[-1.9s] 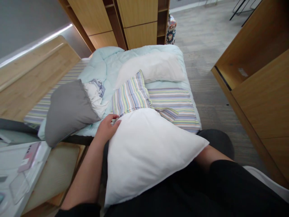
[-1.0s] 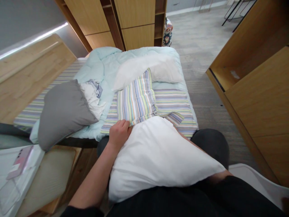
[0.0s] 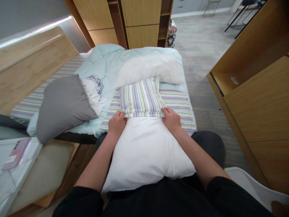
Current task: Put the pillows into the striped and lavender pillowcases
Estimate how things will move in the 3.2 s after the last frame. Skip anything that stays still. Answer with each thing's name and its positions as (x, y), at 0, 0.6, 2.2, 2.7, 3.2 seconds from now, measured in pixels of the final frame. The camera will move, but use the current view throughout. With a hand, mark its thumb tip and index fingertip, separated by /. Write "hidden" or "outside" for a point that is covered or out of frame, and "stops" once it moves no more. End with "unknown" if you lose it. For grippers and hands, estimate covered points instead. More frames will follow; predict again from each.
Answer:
white pillow: (147, 148) (146, 148) (155, 172) (149, 153) (152, 133)
striped pillowcase: (142, 99) (141, 100) (152, 129) (149, 113) (115, 99)
left hand: (123, 117)/(124, 117) (124, 124)/(122, 123) (120, 159)/(122, 156) (116, 139)/(118, 135) (122, 135)/(123, 132)
right hand: (165, 116)/(162, 109) (164, 118)/(163, 112) (185, 157)/(180, 139) (176, 134)/(171, 126) (177, 107)/(176, 107)

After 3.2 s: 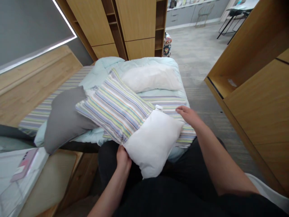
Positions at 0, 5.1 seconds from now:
white pillow: (154, 140) (149, 119)
striped pillowcase: (117, 108) (115, 117)
left hand: (124, 143)/(125, 140) (142, 135)/(141, 135)

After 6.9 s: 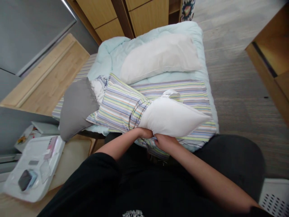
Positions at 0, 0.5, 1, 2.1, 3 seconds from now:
white pillow: (171, 117) (166, 112) (149, 121) (140, 117) (141, 124)
striped pillowcase: (123, 108) (121, 105) (120, 102) (117, 106) (118, 103)
right hand: (156, 139)/(154, 136) (152, 141)/(151, 140) (154, 141)/(152, 130) (157, 123)/(160, 120) (164, 123)/(164, 122)

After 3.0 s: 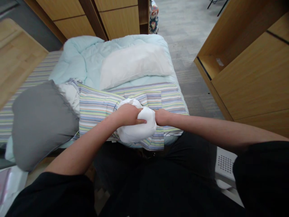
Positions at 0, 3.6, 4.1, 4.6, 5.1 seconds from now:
striped pillowcase: (106, 108) (124, 117) (119, 122) (126, 120) (132, 118)
right hand: (154, 121)/(154, 120) (158, 131)/(157, 124) (162, 140)/(158, 124) (166, 112)/(167, 110) (171, 99)/(177, 94)

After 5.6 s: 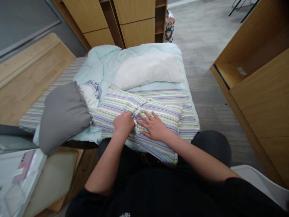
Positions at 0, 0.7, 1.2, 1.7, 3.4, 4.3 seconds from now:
striped pillowcase: (138, 121) (139, 119) (137, 121) (137, 122) (149, 119) (150, 119)
left hand: (132, 119)/(130, 118) (140, 118)/(139, 117) (140, 136)/(141, 137) (139, 145)/(140, 147) (125, 115)/(121, 108) (111, 118)/(111, 119)
right hand: (140, 134)/(136, 123) (137, 131)/(135, 126) (147, 121)/(143, 115) (159, 131)/(156, 123) (177, 121)/(180, 113) (191, 118)/(188, 119)

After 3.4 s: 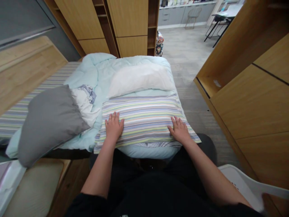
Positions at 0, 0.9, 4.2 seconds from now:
striped pillowcase: (145, 122) (147, 122) (84, 90)
left hand: (123, 119)/(119, 112) (108, 122)/(108, 123) (118, 98)/(117, 101)
right hand: (171, 124)/(173, 116) (183, 121)/(180, 122) (156, 126)/(155, 120)

